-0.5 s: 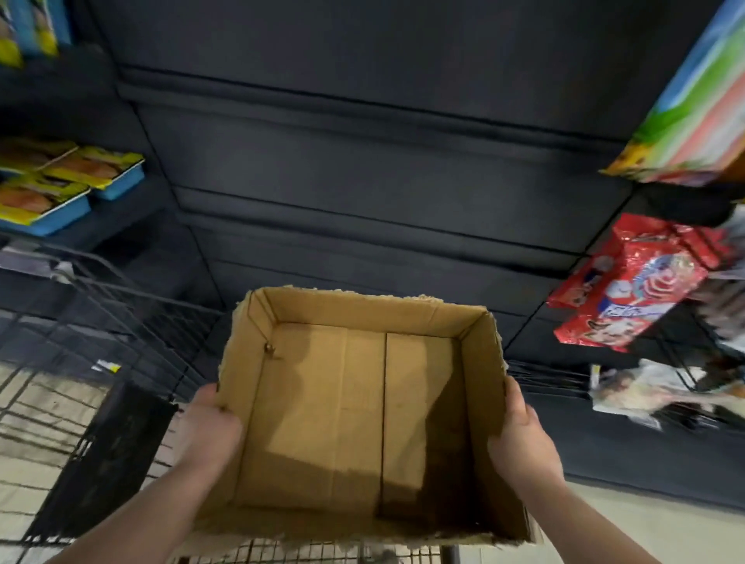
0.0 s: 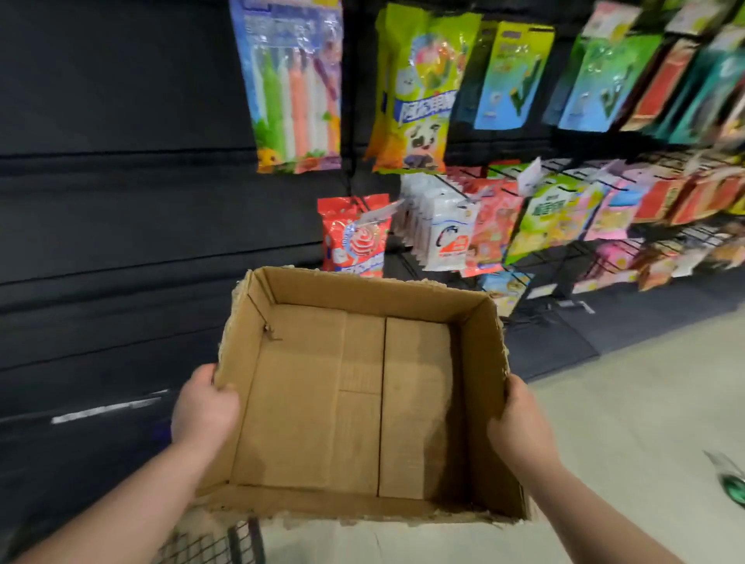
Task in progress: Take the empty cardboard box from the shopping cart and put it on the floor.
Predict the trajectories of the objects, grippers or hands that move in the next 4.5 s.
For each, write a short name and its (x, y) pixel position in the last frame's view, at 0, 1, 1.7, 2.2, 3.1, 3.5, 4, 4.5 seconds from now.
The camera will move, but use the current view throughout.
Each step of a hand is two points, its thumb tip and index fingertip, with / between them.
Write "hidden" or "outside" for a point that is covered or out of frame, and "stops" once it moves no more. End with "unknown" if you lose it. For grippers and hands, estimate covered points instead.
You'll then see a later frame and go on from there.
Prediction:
empty brown cardboard box: (364, 398) (694, 406) outside outside outside outside outside (724, 415)
left hand: (224, 383)/(223, 369) (586, 325)/(582, 321) (680, 302)/(669, 298) (739, 292)/(725, 289) outside outside (717, 364)/(708, 361) (679, 381)/(675, 381)
right hand: (500, 414)/(494, 385) outside outside outside outside outside outside outside

